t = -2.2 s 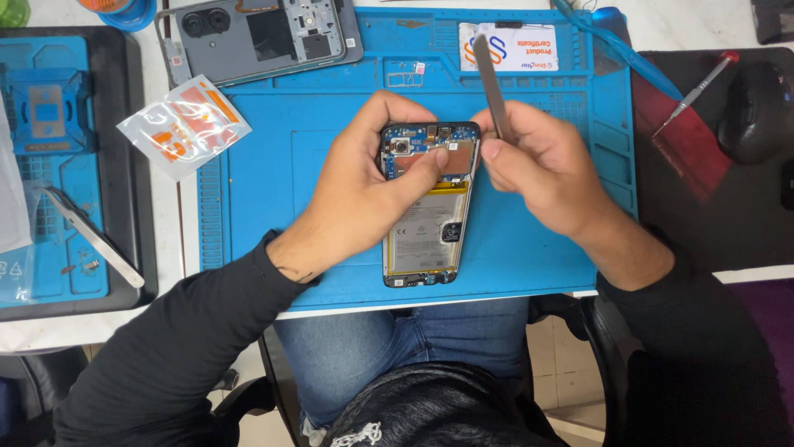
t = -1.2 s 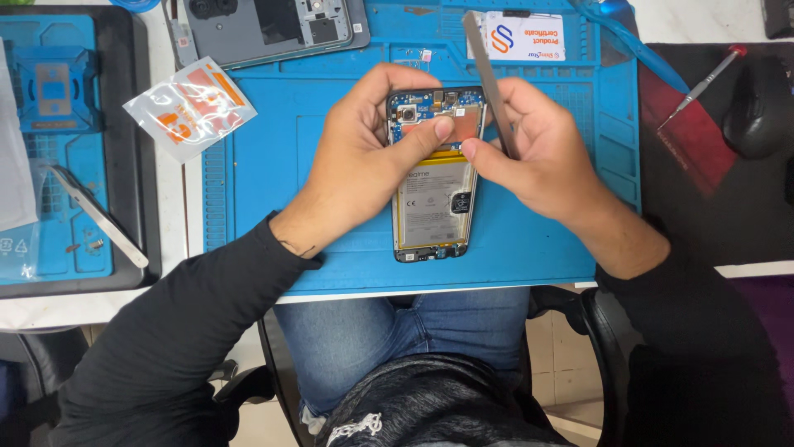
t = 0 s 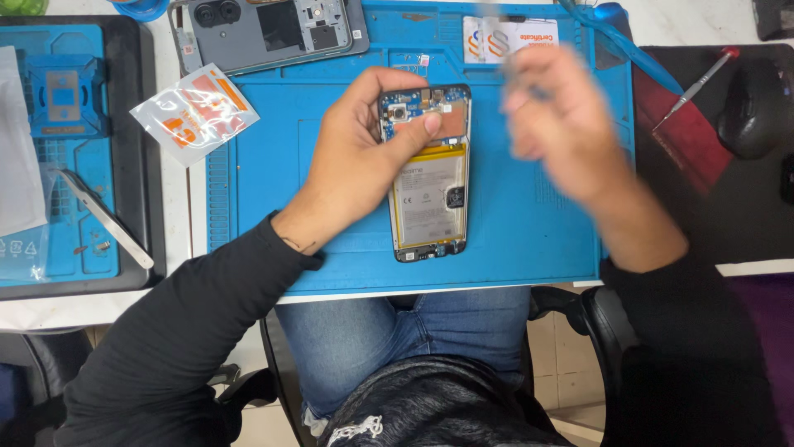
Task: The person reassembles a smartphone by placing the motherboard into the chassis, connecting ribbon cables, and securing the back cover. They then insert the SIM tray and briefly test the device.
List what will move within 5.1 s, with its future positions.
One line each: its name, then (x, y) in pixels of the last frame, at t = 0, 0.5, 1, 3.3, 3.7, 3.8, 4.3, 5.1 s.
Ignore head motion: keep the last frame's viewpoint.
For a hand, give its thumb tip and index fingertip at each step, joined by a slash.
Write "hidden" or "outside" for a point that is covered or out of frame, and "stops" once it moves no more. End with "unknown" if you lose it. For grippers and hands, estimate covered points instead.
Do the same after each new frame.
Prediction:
opened smartphone with exposed battery: (427, 174) (412, 145) (416, 165) (433, 177) (421, 154) (409, 139) (396, 135) (423, 129)
flat metal tweezers: (506, 65) (572, 76) (645, 88) stops
gray phone midframe with black patch: (263, 32) (263, 32) (263, 32) hidden (497, 11) (534, 70) (527, 180) (605, 104)
left hand: (435, 123)/(426, 88) (405, 83)/(395, 53) (417, 103)/(411, 75) (395, 137)/(403, 112) (380, 112)/(388, 79) (368, 100)/(377, 63) (349, 96)/(355, 63) (365, 107)/(359, 74)
right hand: (511, 103)/(515, 69) (583, 108)/(606, 64) (454, 149)/(444, 125) unknown

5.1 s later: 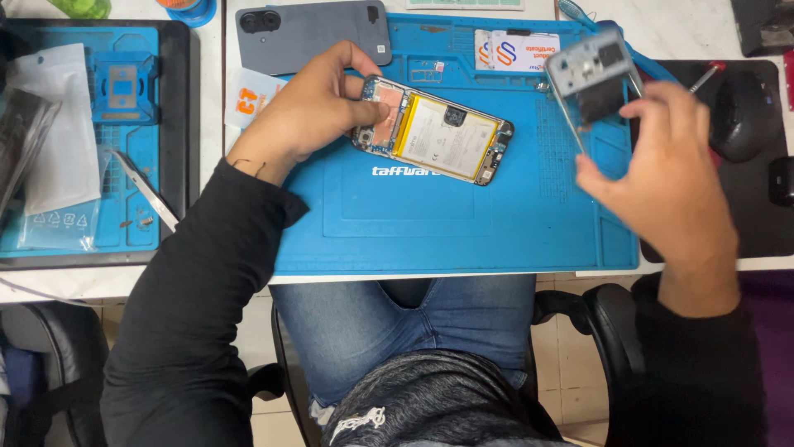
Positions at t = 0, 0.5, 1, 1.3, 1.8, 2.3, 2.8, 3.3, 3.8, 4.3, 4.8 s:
opened smartphone with exposed battery: (434, 132) (438, 149) (452, 172) (446, 168) stops
gray phone midframe with black patch: (604, 112) (480, 73) (468, 112) (456, 124) (446, 140) (474, 84) (482, 78) (478, 78) stops
left hand: (381, 111)/(376, 81) (392, 137)/(379, 112) (403, 167)/(388, 132) (384, 123)/(381, 58) (397, 189)/(407, 109) (340, 179)/(378, 165) (342, 183)/(378, 169) (343, 178)/(381, 168) (338, 186)/(382, 173) (372, 207)/(381, 151) (374, 191)/(376, 143)
right hand: (574, 161)/(621, 111) (504, 133)/(502, 85) (501, 170)/(479, 134) (489, 175)/(457, 147) (469, 189)/(440, 164) (487, 138)/(478, 98) (493, 132)/(493, 89) (487, 132)/(488, 86) (485, 131)/(488, 85) (455, 211)/(448, 140) (459, 195)/(454, 120)

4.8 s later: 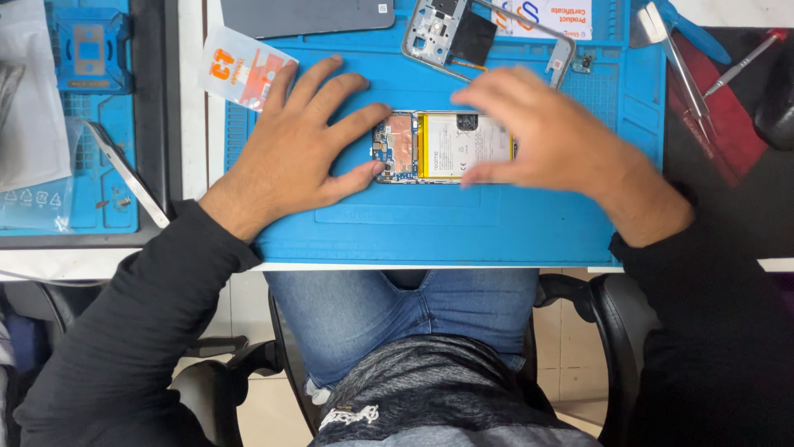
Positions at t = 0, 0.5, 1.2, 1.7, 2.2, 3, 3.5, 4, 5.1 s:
gray phone midframe with black patch: (486, 43) (530, 43) (380, 30) (356, 2) outside outside outside outside (375, 6)
blue toothbrush: (687, 27) (687, 27) hidden hidden (490, 50) (492, 44) (492, 46) (463, 83) (580, 20)
left hand: (374, 170)/(378, 117) (376, 67)/outside outside outside outside outside outside outside outside
right hand: (466, 176)/(464, 93) (553, 38)/(507, 10) unknown

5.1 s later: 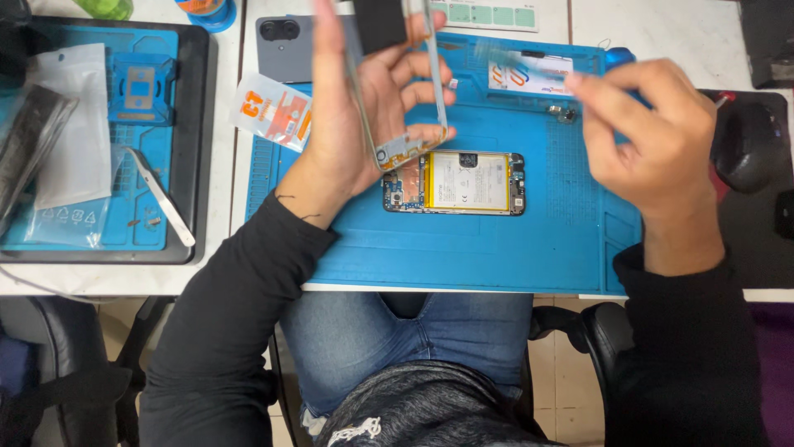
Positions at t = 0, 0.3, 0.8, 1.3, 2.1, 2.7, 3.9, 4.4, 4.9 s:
gray phone midframe with black patch: (391, 60) (415, 88) (415, 94) (411, 108) (433, 153) (412, 136) (443, 152) (431, 180) (432, 179)
blue toothbrush: (564, 77) (526, 112) (534, 129) (596, 54) (522, 77) (545, 75) (512, 91) (536, 87) (517, 89)
left hand: (303, 3)/(451, 29) (376, 12)/(459, 79) (377, 14)/(466, 65) (364, 33)/(464, 75) (407, 80)/(491, 77) (387, 71)/(458, 35) (417, 82)/(482, 62) (443, 87)/(518, 114) (449, 93)/(524, 127)
right hand: (575, 107)/(549, 99) (556, 127)/(528, 121) (564, 130)/(535, 125) (630, 94)/(609, 71) (574, 93)/(551, 77) (581, 96)/(563, 81) (550, 102)/(532, 90) (580, 85)/(544, 93) (583, 69)/(550, 78)

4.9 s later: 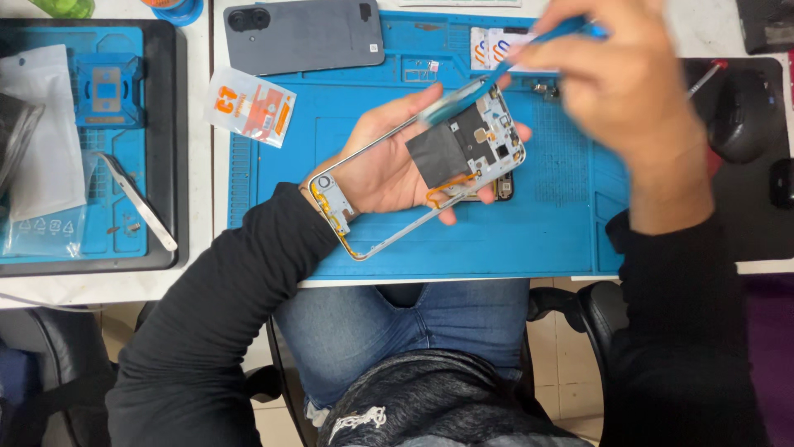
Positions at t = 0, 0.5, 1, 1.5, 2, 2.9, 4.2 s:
gray phone midframe with black patch: (419, 168) (425, 157) (421, 172) (364, 66) (310, 62) (356, 79) (392, 104)
blue toothbrush: (502, 68) (500, 57) (413, 129) (424, 147) (442, 140) (480, 128) (581, 17)
left hand: (431, 77)/(511, 108) (433, 72)/(506, 92) (445, 70)/(511, 91) outside (194, 11)/outside (268, 4)/outside (346, 34)/outside
right hand: (570, 44)/(536, 55) (520, 58)/(497, 56) (469, 102)/(451, 104) (475, 151)/(444, 142) (494, 130)/(451, 124) (547, 116)/(508, 117) (603, 63)/(567, 60)

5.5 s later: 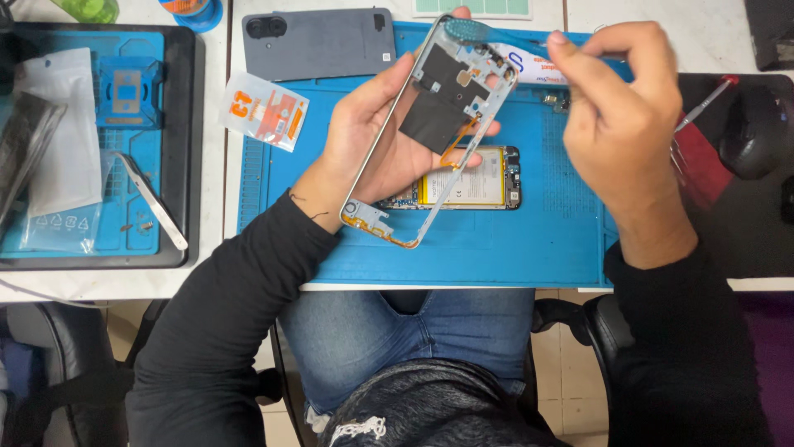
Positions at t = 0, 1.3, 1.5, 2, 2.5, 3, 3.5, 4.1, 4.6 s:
gray phone midframe with black patch: (428, 133) (427, 157) (427, 151) (408, 127) (396, 115) (361, 92) (316, 74) (328, 73) (415, 63)
blue toothbrush: (541, 48) (514, 87) (537, 54) (541, 49) (540, 80) (515, 134) (494, 126) (563, 49) (503, 89)
left hand: (401, 57)/(463, 37) (401, 53)/(486, 64) (401, 49)/(484, 59) (346, 27)/(436, 11) (329, 1)/(429, 11) (257, 1)/outside (176, 25)/outside (188, 36)/outside (305, 41)/(442, 22)
right hand: (571, 90)/(534, 70) (543, 94)/(537, 83) (554, 83)/(543, 70) (559, 66)/(555, 63) (562, 88)/(555, 90) (540, 137)/(537, 137) (501, 134)/(495, 132) (548, 70)/(548, 59) (476, 132)/(470, 114)

